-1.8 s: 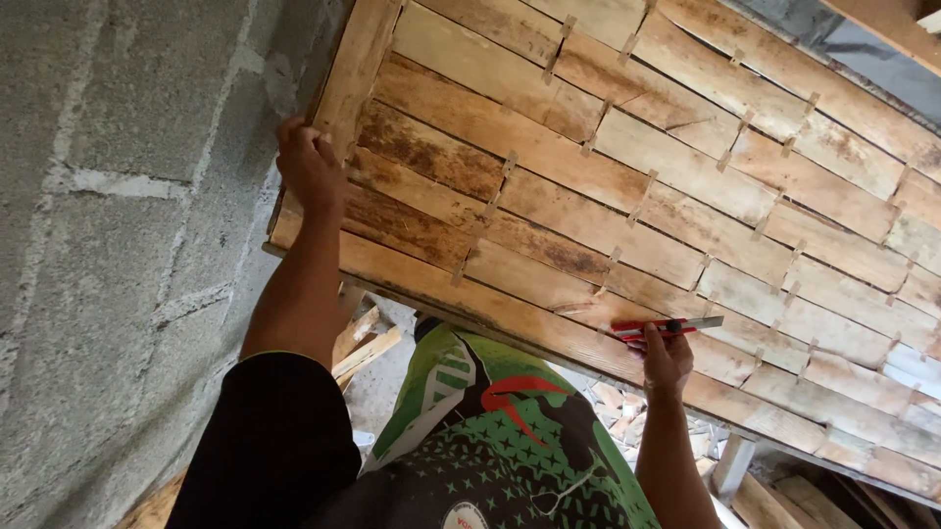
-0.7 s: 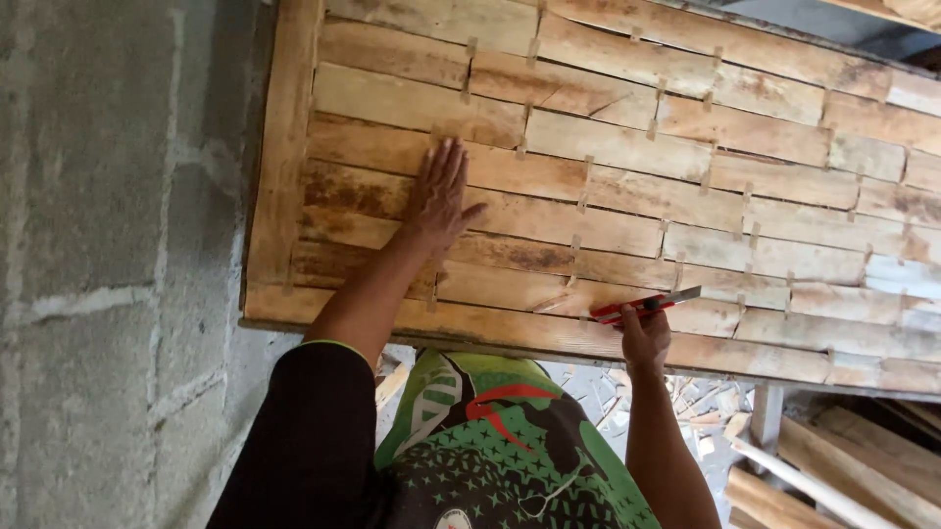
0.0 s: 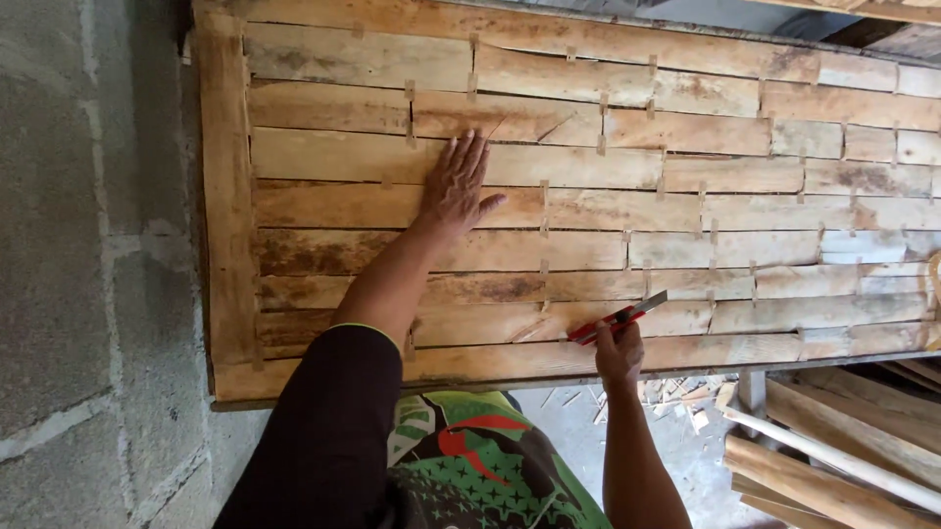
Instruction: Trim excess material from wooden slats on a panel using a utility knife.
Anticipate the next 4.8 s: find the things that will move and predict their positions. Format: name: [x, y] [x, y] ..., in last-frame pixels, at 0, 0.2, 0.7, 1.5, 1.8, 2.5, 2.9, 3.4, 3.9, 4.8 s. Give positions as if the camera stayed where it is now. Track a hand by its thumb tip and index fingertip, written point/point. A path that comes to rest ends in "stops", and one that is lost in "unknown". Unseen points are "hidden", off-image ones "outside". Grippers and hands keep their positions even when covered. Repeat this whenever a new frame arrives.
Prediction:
red utility knife: [619, 319] [621, 320] [620, 319] [626, 320] [624, 319] [621, 318] [618, 313] [611, 309] [613, 310] [602, 304]
left hand: [507, 200]/[485, 142] [503, 201]/[483, 142] [459, 183]/[413, 132] [458, 127]/[422, 79] [445, 150]/[415, 115] [429, 114]/[392, 66] [341, 55]/[281, 38] [398, 75]/[353, 35] [489, 62]/[467, 13] [545, 148]/[539, 105]

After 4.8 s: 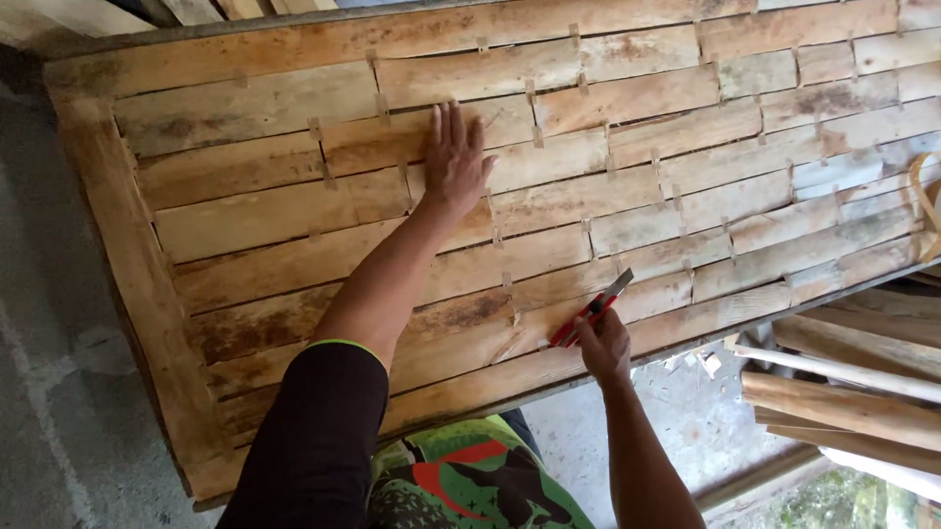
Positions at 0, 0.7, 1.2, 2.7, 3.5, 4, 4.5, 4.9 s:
red utility knife: [593, 309] [590, 310] [585, 310] [597, 320] [607, 388] [580, 420] [594, 423] [592, 416]
left hand: [498, 161]/[481, 115] [504, 115]/[488, 58] [501, 112]/[478, 64] [514, 173]/[491, 124] [526, 232]/[488, 183] [546, 323]/[538, 263] [529, 323]/[529, 273] [537, 349]/[532, 275]
right hand: [579, 321]/[584, 319] [577, 321]/[582, 315] [573, 323]/[579, 320] [587, 334]/[589, 328] [575, 401]/[584, 388] [569, 434]/[576, 430] [583, 436]/[592, 428] [583, 431]/[591, 423]

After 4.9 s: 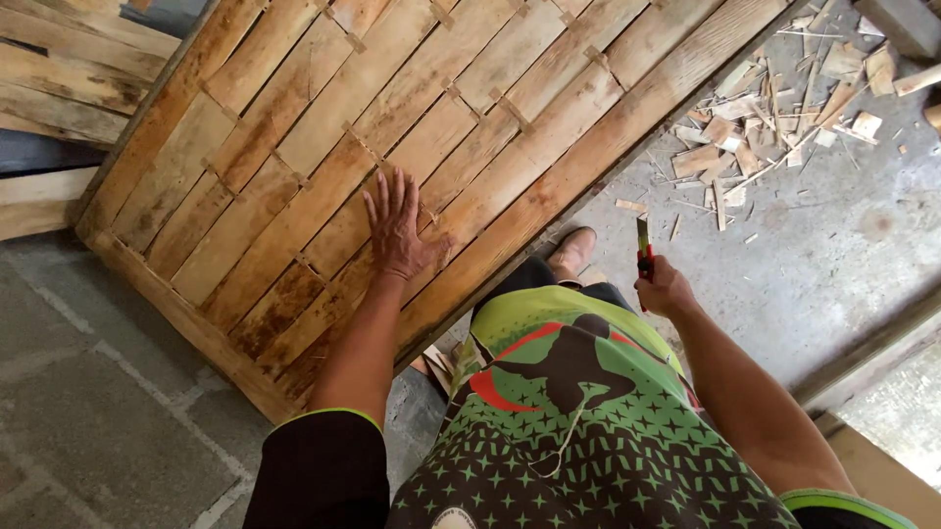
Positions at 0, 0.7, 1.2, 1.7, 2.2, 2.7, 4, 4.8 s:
red utility knife: [644, 262] [636, 289] [634, 302] [635, 306] [635, 304] [640, 298] [748, 264] [766, 244]
left hand: [454, 231]/[406, 171] [544, 226]/[518, 163] [546, 187]/[525, 135] [546, 208]/[543, 157] [535, 158]/[502, 109] [515, 175]/[482, 121] [605, 119]/[560, 80] [653, 9]/outside
right hand: [637, 281]/[649, 269] [629, 308]/[640, 297] [628, 322]/[637, 310] [629, 324]/[639, 315] [629, 323]/[637, 315] [633, 318]/[642, 310] [740, 288]/[751, 277] [754, 262]/[767, 257]

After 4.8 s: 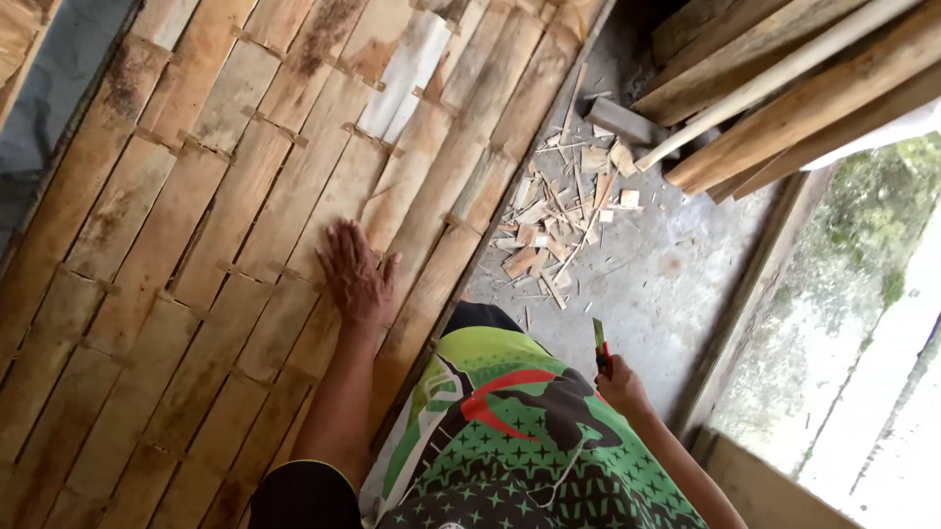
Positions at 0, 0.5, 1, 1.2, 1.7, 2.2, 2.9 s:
red utility knife: [603, 354] [590, 296] [613, 290] [600, 286] [572, 227] [489, 193] [486, 184]
left hand: [398, 256]/[351, 224] [435, 172]/[393, 128] [433, 157]/[380, 130] [439, 176]/[389, 143] [464, 231]/[428, 184] [463, 316]/[441, 277] [451, 307]/[444, 311]
right hand: [596, 375]/[607, 366] [588, 318]/[592, 310] [611, 314]/[618, 304] [600, 308]/[605, 297] [570, 252]/[570, 240] [488, 214]/[494, 202] [488, 202]/[493, 188]

